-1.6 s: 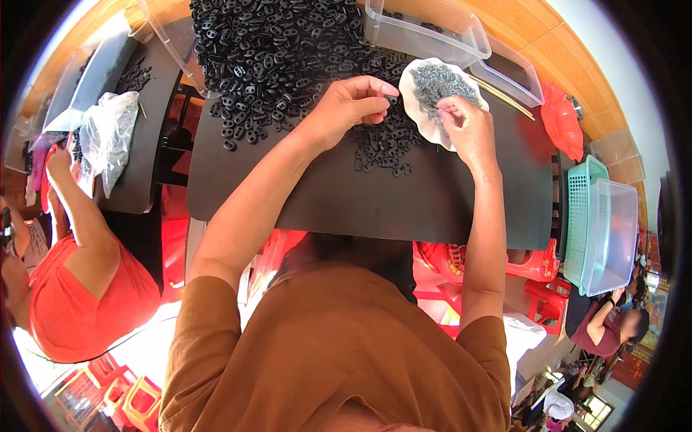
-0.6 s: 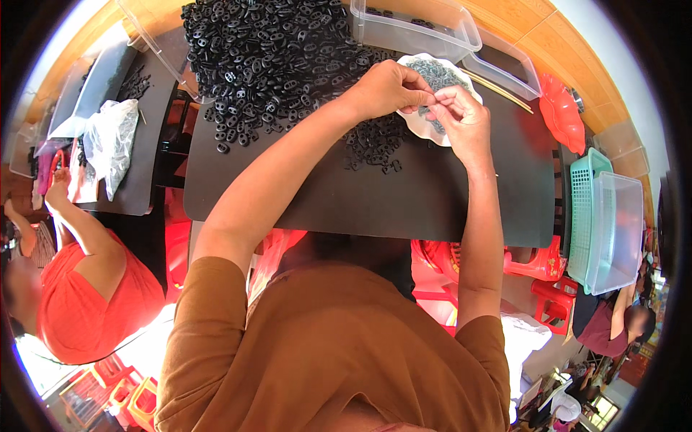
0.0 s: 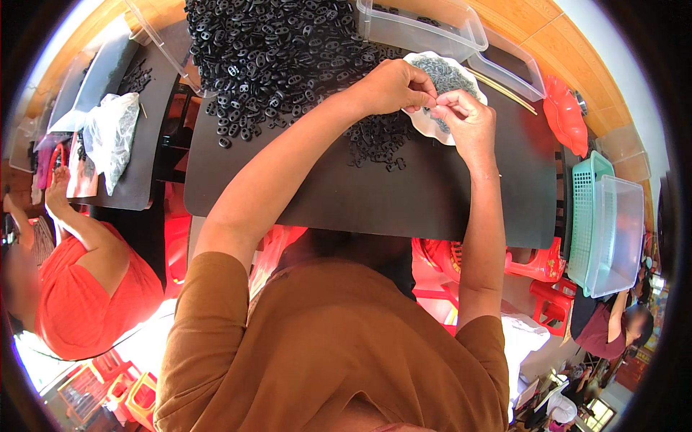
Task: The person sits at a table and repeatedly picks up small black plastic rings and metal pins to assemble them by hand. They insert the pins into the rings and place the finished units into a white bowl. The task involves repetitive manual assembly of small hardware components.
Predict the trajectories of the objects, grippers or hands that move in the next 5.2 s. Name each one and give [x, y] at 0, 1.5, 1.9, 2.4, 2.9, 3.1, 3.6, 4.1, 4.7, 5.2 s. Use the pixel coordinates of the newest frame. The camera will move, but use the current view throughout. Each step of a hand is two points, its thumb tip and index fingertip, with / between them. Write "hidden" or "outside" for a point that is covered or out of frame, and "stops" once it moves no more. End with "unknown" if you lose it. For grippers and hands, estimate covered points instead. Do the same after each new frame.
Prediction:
left hand: [431, 102]/[429, 103] [409, 98]/[409, 94] [398, 76]/[403, 73] [402, 79]/[402, 74] [404, 79]/[406, 71] stops
right hand: [437, 106]/[438, 103] [408, 86]/[407, 84] [420, 85]/[420, 78] stops

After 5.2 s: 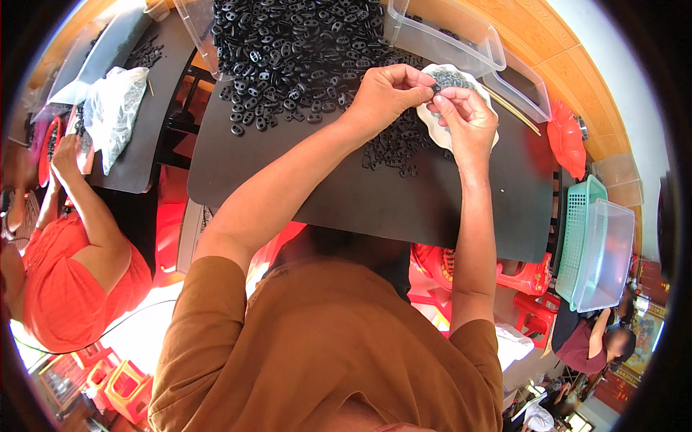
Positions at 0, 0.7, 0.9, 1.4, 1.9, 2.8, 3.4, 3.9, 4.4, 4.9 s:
small black plastic insert: [437, 87] [437, 90] [438, 90] [435, 88] [435, 89] [416, 114] [388, 130] [382, 122] stops
black oval two-hole plastic ring: hidden hidden hidden hidden hidden hidden hidden [348, 97] [374, 114] [376, 119]
left hand: [430, 92]/[431, 85] [429, 95]/[432, 88] [429, 97]/[430, 89] [429, 93]/[430, 87] [428, 95]/[428, 88] [408, 114]/[413, 111] [290, 102]/[293, 93] [342, 97]/[349, 92] [362, 115]/[374, 104] [367, 121]/[377, 111]
right hand: [439, 97]/[439, 93] [441, 97]/[442, 95] [440, 96]/[443, 99] [439, 91]/[437, 98] [438, 95]/[438, 100] [421, 110]/[421, 112] [392, 127]/[390, 123] [385, 124]/[382, 118] [384, 126]/[386, 116] [380, 129]/[388, 120]

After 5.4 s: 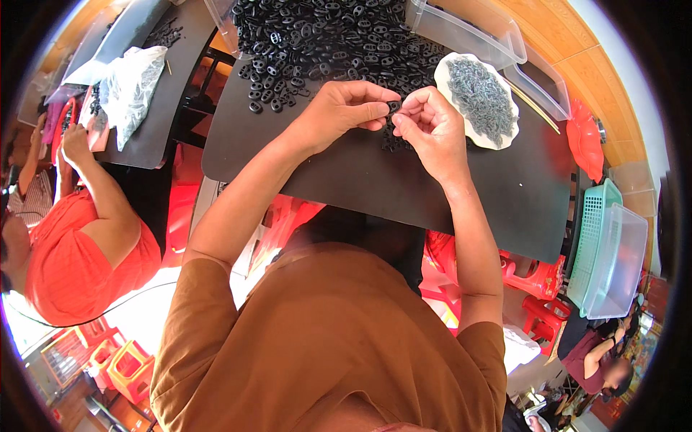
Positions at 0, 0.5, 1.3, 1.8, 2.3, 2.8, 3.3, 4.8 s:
black oval two-hole plastic ring: [394, 106] [362, 120] [348, 131] [346, 137] [343, 134] [347, 134] [347, 132] [350, 121]
left hand: [386, 109]/[395, 101] [352, 119]/[365, 110] [337, 132]/[343, 125] [335, 137]/[338, 130] [336, 137]/[339, 128] [337, 136]/[338, 130] [338, 135]/[338, 127] [344, 128]/[343, 119]
right hand: [395, 117]/[404, 110] [364, 128]/[372, 118] [353, 138]/[359, 126] [351, 141]/[354, 130] [352, 139]/[353, 128] [356, 137]/[358, 132] [356, 134]/[356, 126] [357, 127]/[362, 116]

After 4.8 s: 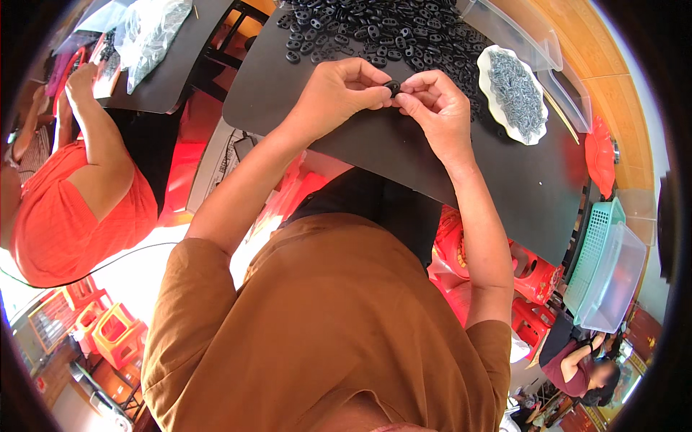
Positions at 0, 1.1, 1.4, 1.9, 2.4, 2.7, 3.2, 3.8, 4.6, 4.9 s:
black oval two-hole plastic ring: [393, 87] [395, 89] [389, 96] [393, 101] [390, 100] [391, 101] [387, 107] [383, 117] stops
left hand: [387, 93]/[385, 85] [385, 91]/[387, 84] [377, 95]/[378, 90] [381, 99]/[386, 93] [379, 100]/[382, 93] [378, 100]/[382, 94] [377, 104]/[379, 99] [371, 117]/[380, 109] stops
right hand: [400, 95]/[406, 84] [399, 96]/[405, 98] [392, 101]/[400, 94] [392, 110]/[397, 95] [394, 108]/[396, 97] [393, 108]/[397, 98] [395, 109]/[396, 106] [391, 120]/[395, 118] [391, 125]/[396, 125] [390, 121]/[392, 120]

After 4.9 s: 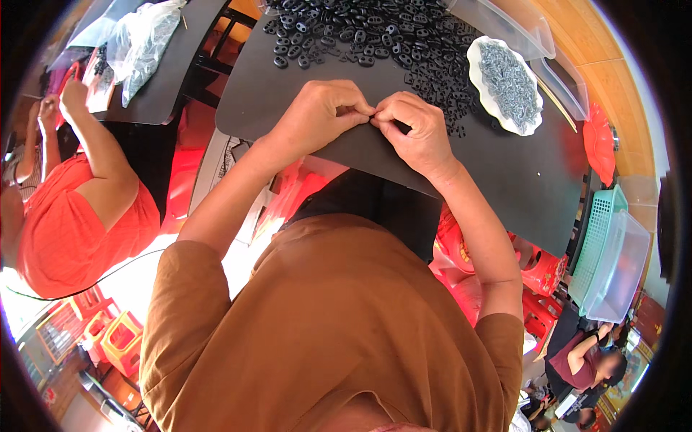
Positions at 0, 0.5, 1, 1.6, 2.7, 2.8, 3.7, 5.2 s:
black oval two-hole plastic ring: [372, 118] [386, 92] [394, 90] [397, 91] [398, 96] [398, 98] [396, 98] hidden
left hand: [363, 115]/[366, 112] [376, 87]/[381, 84] [386, 96]/[392, 83] [389, 101]/[393, 86] [386, 98]/[384, 95] [386, 101]/[384, 97] [390, 104]/[392, 88] [380, 114]/[389, 106]
right hand: [381, 119]/[383, 118] [392, 96]/[391, 86] [403, 91]/[401, 83] [406, 92]/[404, 86] [401, 103]/[399, 93] [400, 104]/[399, 94] [403, 99]/[399, 91] [396, 113]/[392, 107]

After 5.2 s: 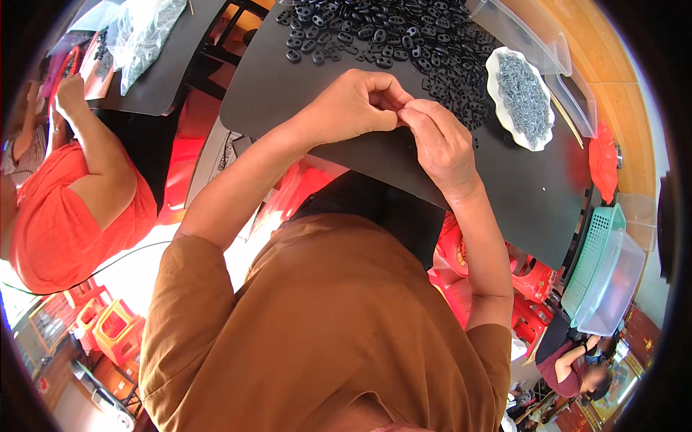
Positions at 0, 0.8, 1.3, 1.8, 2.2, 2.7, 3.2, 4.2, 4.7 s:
black oval two-hole plastic ring: hidden hidden hidden [411, 106] [413, 105] [417, 105] [418, 105] [421, 106] [435, 100]
left hand: [395, 119]/[404, 111] [394, 122]/[407, 114] [389, 111]/[409, 112] [410, 122]/[414, 101] [409, 117]/[411, 102] [409, 109]/[409, 110] [404, 107]/[402, 101] [409, 108]/[410, 95] [396, 101]/[400, 89]
right hand: [412, 120]/[409, 114] [410, 122]/[409, 118] [409, 124]/[410, 121] [419, 112]/[420, 108] [419, 113]/[421, 109] [416, 111]/[417, 101] [416, 110]/[419, 107] [421, 108]/[423, 106] [435, 101]/[435, 97]

